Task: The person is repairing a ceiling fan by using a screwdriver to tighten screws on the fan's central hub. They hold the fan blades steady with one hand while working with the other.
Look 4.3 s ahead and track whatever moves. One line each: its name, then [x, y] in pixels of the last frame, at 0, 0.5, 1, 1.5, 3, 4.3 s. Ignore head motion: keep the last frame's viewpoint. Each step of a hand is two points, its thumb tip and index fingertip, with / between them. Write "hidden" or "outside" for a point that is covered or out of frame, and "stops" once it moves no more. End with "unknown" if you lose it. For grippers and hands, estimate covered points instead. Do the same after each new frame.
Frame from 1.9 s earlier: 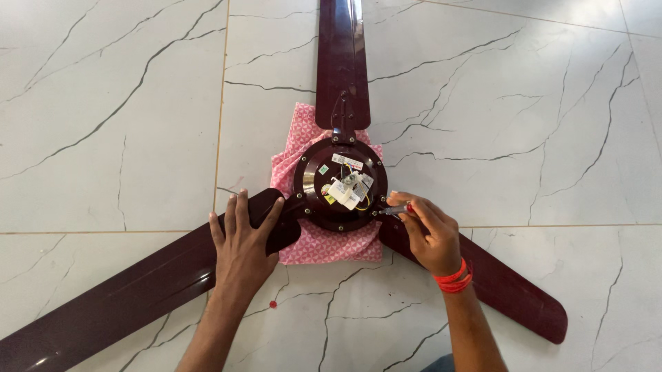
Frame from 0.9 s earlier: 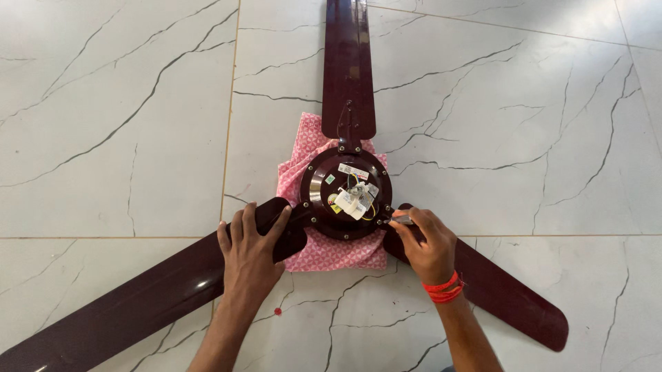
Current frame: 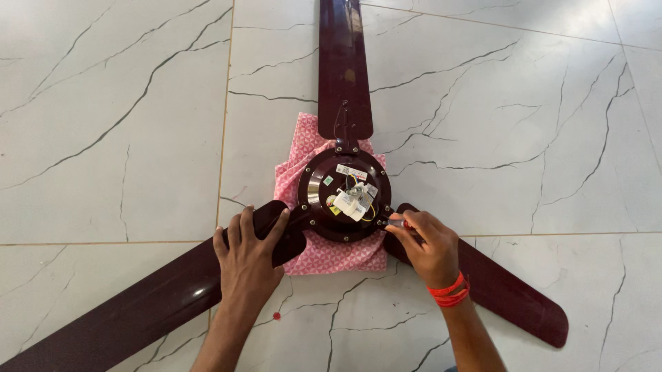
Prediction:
screwdriver with clear handle and red cap: [394, 223] [418, 215] [416, 211] [414, 212] [402, 207] [403, 208]
right hand: [390, 227]/[404, 214] [415, 214]/[435, 201] [414, 211]/[435, 189] [411, 212]/[437, 188] [400, 212]/[411, 189] [398, 209]/[420, 197]

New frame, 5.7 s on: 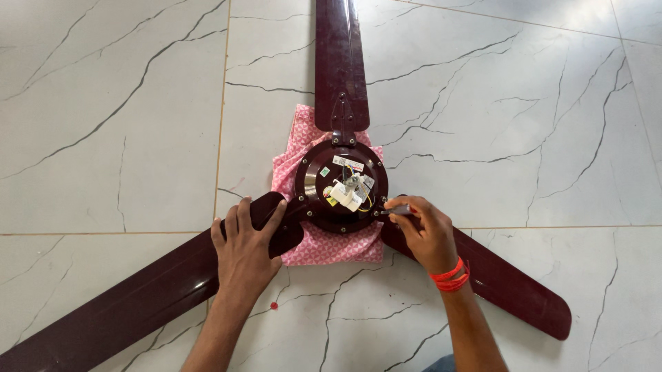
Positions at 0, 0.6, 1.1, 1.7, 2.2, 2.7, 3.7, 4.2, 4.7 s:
screwdriver with clear handle and red cap: [395, 211] [397, 215] [398, 213] [387, 209] [376, 210] [379, 195] [385, 163] [366, 142] hidden
left hand: [276, 262]/[284, 201] [275, 261]/[283, 202] [275, 261]/[282, 203] [271, 250]/[284, 196] [274, 249]/[283, 196] [270, 248]/[281, 197] [268, 253]/[277, 199] [261, 248]/[277, 197] [259, 247]/[277, 197]
right hand: [393, 215]/[399, 198] [381, 214]/[404, 206] [403, 217]/[411, 192] [389, 221]/[403, 216] [385, 211]/[393, 208] [381, 216]/[384, 218] [399, 168]/[405, 175] [372, 146]/[381, 146] [367, 140]/[377, 143]

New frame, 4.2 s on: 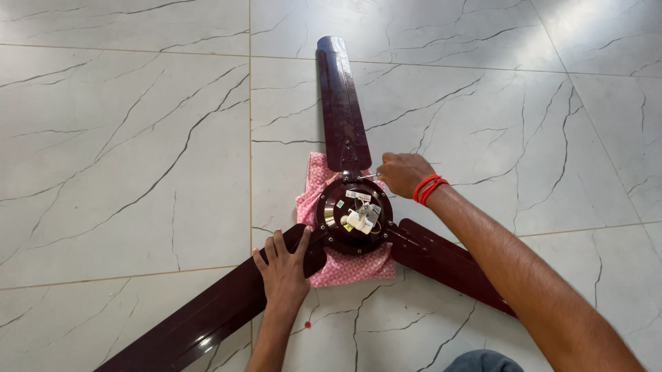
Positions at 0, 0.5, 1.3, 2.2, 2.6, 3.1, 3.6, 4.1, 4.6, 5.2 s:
screwdriver with clear handle and red cap: [374, 176] hidden hidden [366, 162] [366, 159] [372, 159] [368, 160] stops
right hand: [380, 178]/[386, 178] [374, 174]/[383, 176] [368, 175]/[381, 169] [364, 169]/[365, 150] [365, 158]/[362, 139] [359, 164]/[370, 144] [371, 164]/[370, 138] [361, 163]/[369, 149] [358, 168]/[362, 152] [365, 167]/[365, 144]

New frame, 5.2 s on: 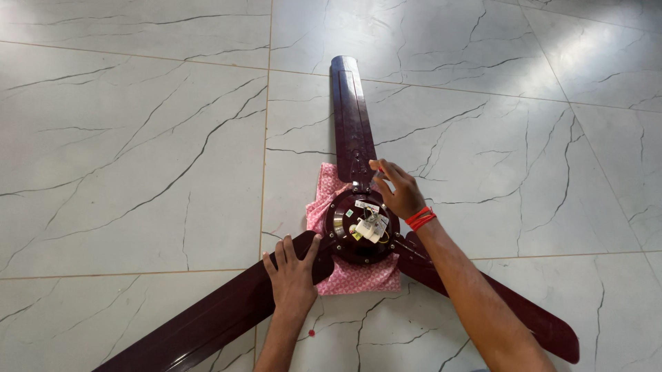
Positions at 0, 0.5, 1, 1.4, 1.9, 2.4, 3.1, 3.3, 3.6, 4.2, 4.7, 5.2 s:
screwdriver with clear handle and red cap: [375, 175] [381, 174] [378, 176] [379, 174] [372, 175] [369, 176] [367, 174] [361, 179] [358, 186] hidden hidden [363, 189]
right hand: [375, 180]/[377, 158] [374, 174]/[385, 160] [376, 177]/[378, 157] [375, 175]/[381, 152] [372, 176]/[377, 154] [368, 179]/[371, 158] [356, 174]/[365, 160] [359, 185]/[358, 169] [373, 180]/[380, 179] [363, 189]/[368, 188] [362, 191]/[366, 189] [362, 186]/[370, 196]

